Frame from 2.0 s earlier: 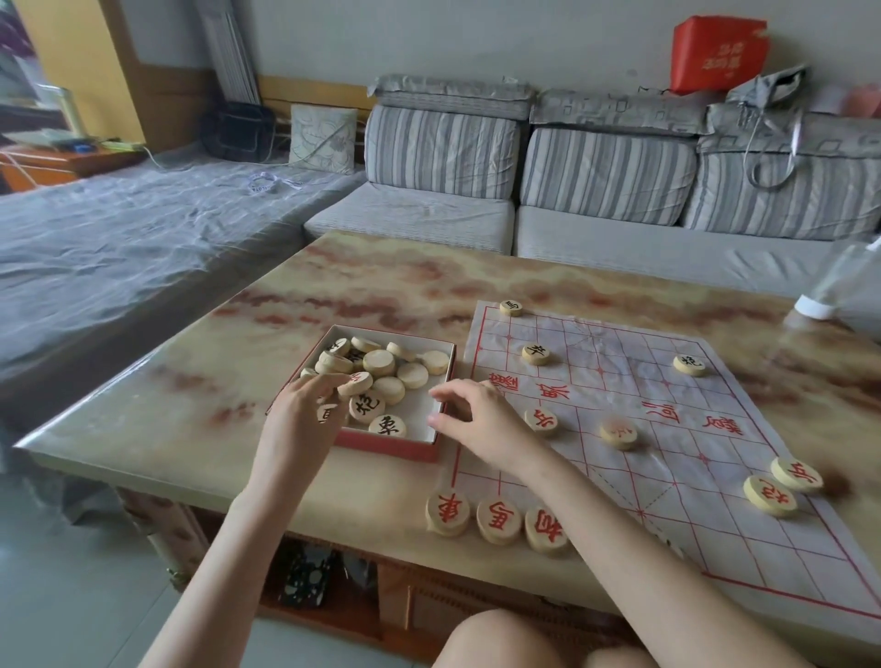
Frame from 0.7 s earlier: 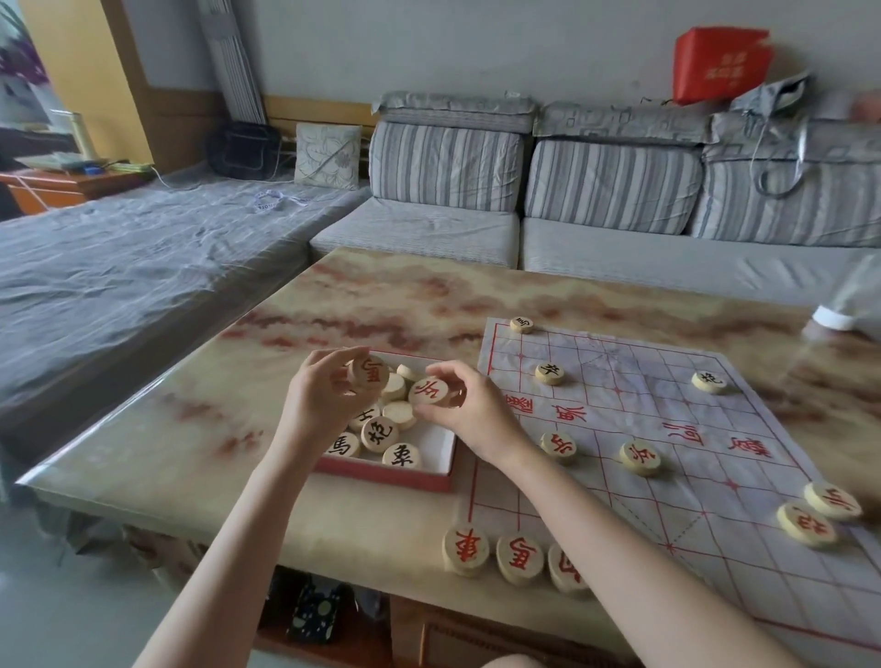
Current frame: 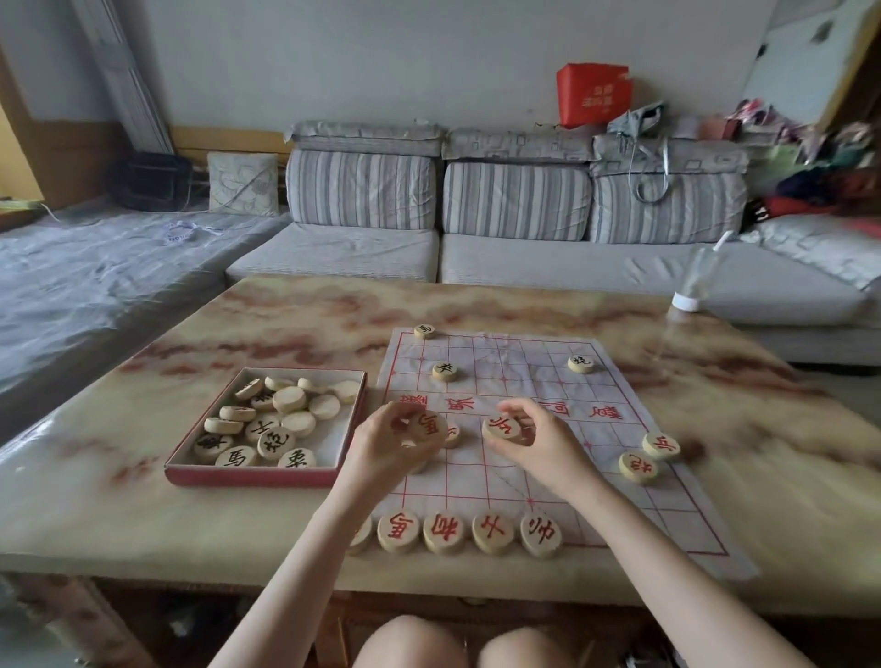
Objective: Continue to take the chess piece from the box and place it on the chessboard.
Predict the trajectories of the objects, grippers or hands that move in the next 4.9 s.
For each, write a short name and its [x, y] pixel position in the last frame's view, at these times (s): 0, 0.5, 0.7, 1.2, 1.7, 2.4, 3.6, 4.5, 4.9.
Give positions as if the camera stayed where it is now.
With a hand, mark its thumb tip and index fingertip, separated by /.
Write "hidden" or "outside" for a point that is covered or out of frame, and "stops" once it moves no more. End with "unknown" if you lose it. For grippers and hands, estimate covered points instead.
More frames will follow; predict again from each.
red horse chess piece: [428, 426] [525, 445] [531, 451] [589, 477] [684, 541] stops
red soldier chess piece: [504, 428] [603, 437] [589, 435] stops
black cannon chess piece: [275, 442] [275, 442] [275, 442] [275, 442] [275, 442] [275, 442] [275, 439] [322, 400] [404, 389]
black elephant chess piece: [296, 460] [296, 460] [296, 460] [296, 460] [296, 460] [296, 460] [296, 460] [377, 398] [456, 392]
left hand: [444, 438]/[426, 404] [541, 461]/[531, 426] [547, 464]/[536, 428] [603, 494]/[592, 453] [714, 561]/[687, 510] [609, 487]/[592, 452] [291, 450]/[280, 422] [345, 417]/[333, 376] [422, 403]/[408, 369]
right hand: [483, 434]/[494, 408] [585, 443]/[592, 419] [576, 441]/[582, 415] [629, 446]/[626, 419] [711, 490]/[704, 464] [656, 490]/[647, 461] [305, 440]/[303, 424] [365, 406]/[367, 384] [440, 410]/[445, 377]

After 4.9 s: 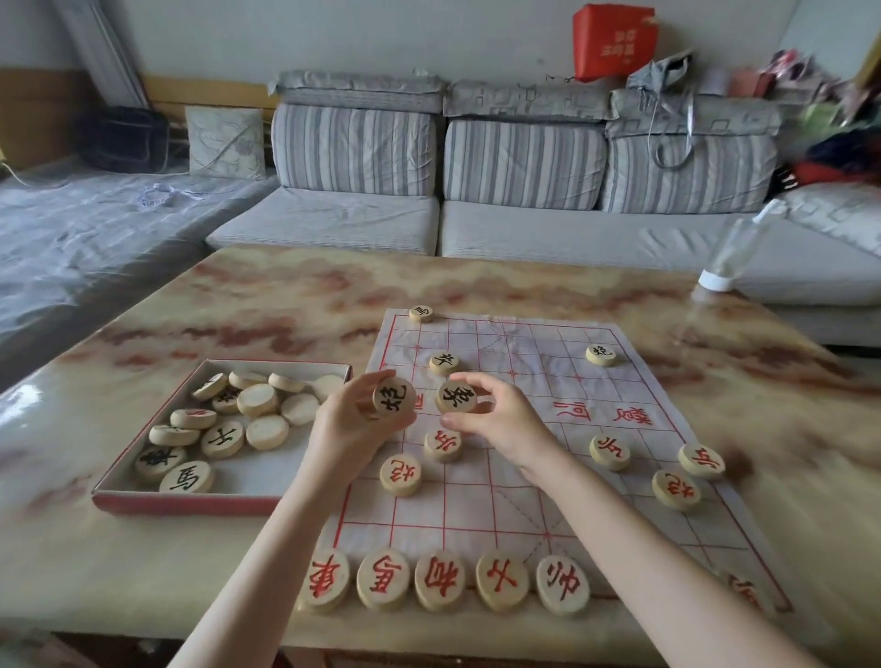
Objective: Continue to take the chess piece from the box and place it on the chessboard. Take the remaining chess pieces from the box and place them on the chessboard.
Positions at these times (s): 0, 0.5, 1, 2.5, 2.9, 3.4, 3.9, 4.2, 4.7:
black cannon chess piece: [392, 397] [437, 356] [422, 324] [411, 342] stops
black elephant chess piece: [457, 398] [499, 366] [461, 318] [448, 315] stops
left hand: [414, 414]/[398, 369] [454, 364]/[434, 339] [437, 329]/[421, 312] [418, 340]/[399, 323] [338, 349]/[343, 335] [213, 404]/[216, 380] [213, 423]/[212, 395] [216, 429]/[209, 384] [217, 436]/[205, 392]
right hand: [437, 421]/[444, 378] [484, 379]/[498, 350] [451, 329]/[464, 309] [461, 325]/[455, 313] [401, 342]/[392, 331] [284, 387]/[277, 363] [252, 411]/[247, 383] [258, 382]/[247, 370] [249, 427]/[257, 387]

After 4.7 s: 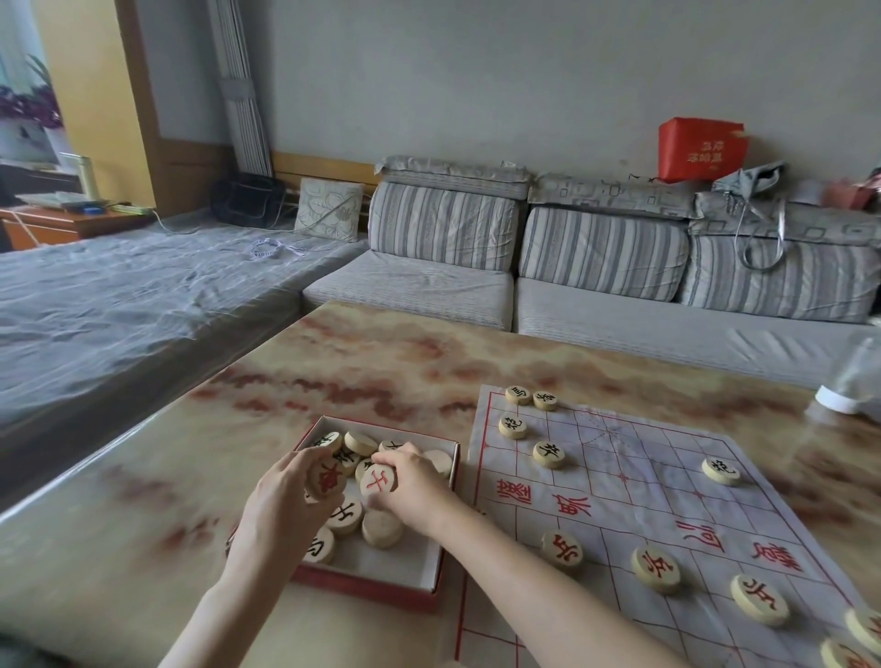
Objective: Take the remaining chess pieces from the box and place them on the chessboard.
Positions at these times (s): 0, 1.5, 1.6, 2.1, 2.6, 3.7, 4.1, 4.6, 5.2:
red chariot chess piece: [328, 477] [644, 647] outside outside outside outside stops
red advisor chess piece: [379, 481] outside outside outside hidden outside stops
left hand: [338, 501]/[334, 453] outside/[653, 609] outside/[667, 629] outside outside outside outside/[807, 632] [454, 561]/[466, 534] [311, 512]/[316, 487]
right hand: [365, 496]/[372, 453] outside outside outside outside outside outside [634, 609]/[617, 570] [389, 530]/[384, 497]

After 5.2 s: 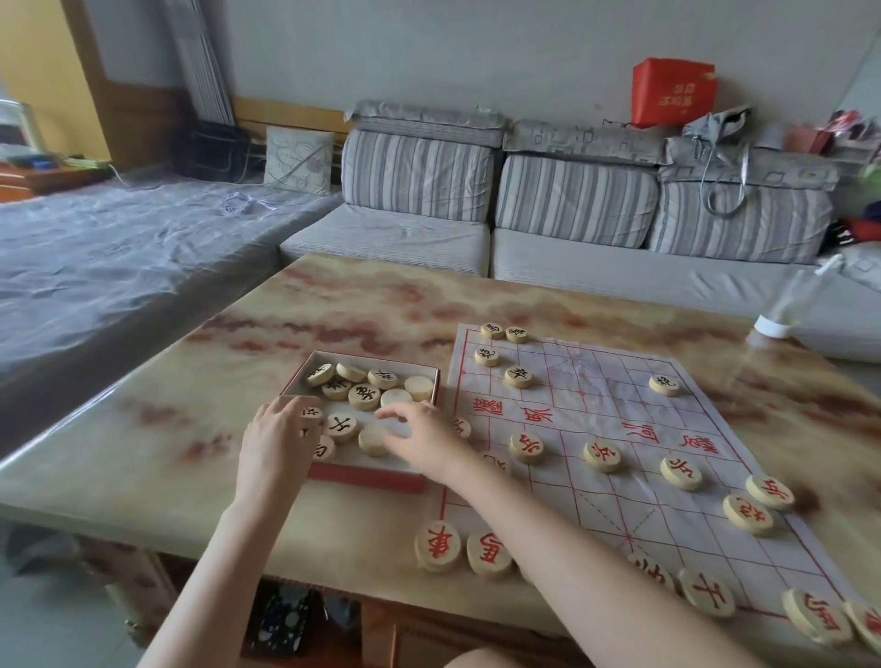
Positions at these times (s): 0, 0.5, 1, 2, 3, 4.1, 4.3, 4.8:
black soldier chess piece: [310, 415] [313, 413] [370, 397] [580, 383] stops
black advisor chess piece: [340, 426] [346, 425] [412, 396] [628, 386] [547, 338] stops
black general chess piece: [395, 399] [395, 399] [395, 399] [395, 399] [395, 399] [396, 399] [399, 399] [386, 383]
left hand: [314, 423]/[316, 403] [324, 418]/[309, 392] [393, 409]/[371, 385] [593, 389]/[579, 361] [528, 352]/[530, 343] [409, 399]/[407, 386] [416, 411]/[409, 390] [379, 366]/[390, 363]
right hand: [382, 431]/[376, 408] [342, 432]/[340, 402] [398, 408]/[404, 378] [616, 388]/[620, 368] [536, 341]/[549, 329] [446, 366]/[440, 354] [429, 373]/[417, 359] [412, 363]/[400, 355]

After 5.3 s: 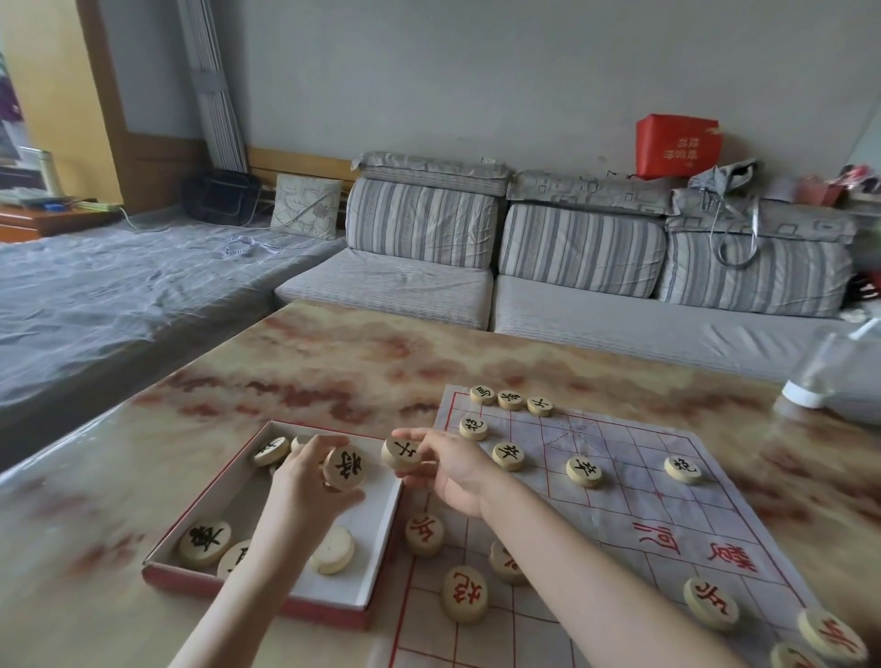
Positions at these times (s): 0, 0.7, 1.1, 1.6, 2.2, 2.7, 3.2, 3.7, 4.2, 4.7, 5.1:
black general chess piece: [346, 467] [504, 432] [566, 411] stops
black advisor chess piece: [403, 452] [564, 432] [609, 413] [599, 417] stops
black elephant chess piece: [318, 480] [318, 480] [318, 480] [318, 480] [318, 480] [313, 484] [309, 488] [327, 488] [484, 466] [596, 471] [602, 467]
black soldier chess piece: [347, 457] [347, 457] [347, 457] [347, 457] [347, 457] [347, 457] [347, 474] [373, 465] [529, 462] [683, 482] [658, 484]
left hand: [362, 500]/[351, 446] [516, 449]/[506, 415] [584, 422]/[564, 401] [586, 412]/[563, 401] [537, 396]/[538, 385] [348, 464]/[351, 448] [325, 490]/[318, 479] [343, 499]/[331, 467] [499, 481]/[486, 450] [613, 487]/[600, 451] [618, 480]/[603, 447]
right hand: [416, 453]/[392, 439] [549, 439]/[563, 414] [598, 414]/[610, 400] [586, 418]/[598, 405] [565, 419]/[559, 405] [401, 455]/[387, 430] [349, 486]/[348, 481] [358, 477]/[367, 439] [514, 471]/[523, 436] [667, 477]/[676, 461] [648, 484]/[654, 461]

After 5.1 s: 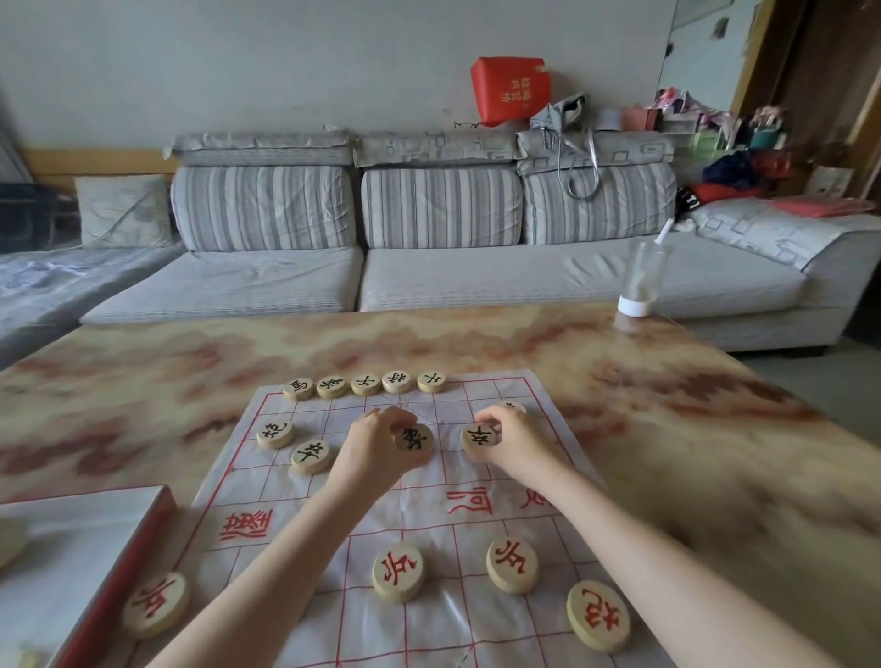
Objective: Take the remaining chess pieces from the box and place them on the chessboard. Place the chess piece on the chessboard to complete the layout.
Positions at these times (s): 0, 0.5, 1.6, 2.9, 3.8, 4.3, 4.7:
black elephant chess piece: [414, 439] [453, 380] stops
black horse chess piece: hidden hidden hidden outside [103, 584] [286, 538] [396, 472]
black chariot chess piece: hidden hidden hidden outside [222, 534] [405, 492] [489, 452]
left hand: [428, 449]/[414, 416] [459, 377]/[449, 361] [440, 368]/[440, 356] outside [158, 587]/[149, 545] [324, 541]/[295, 490] [422, 479]/[396, 432]
right hand: [464, 443]/[474, 415] [482, 469]/[494, 414] [473, 444]/[482, 401] outside [172, 591]/[199, 511] [380, 535]/[392, 473] [480, 490]/[485, 442]

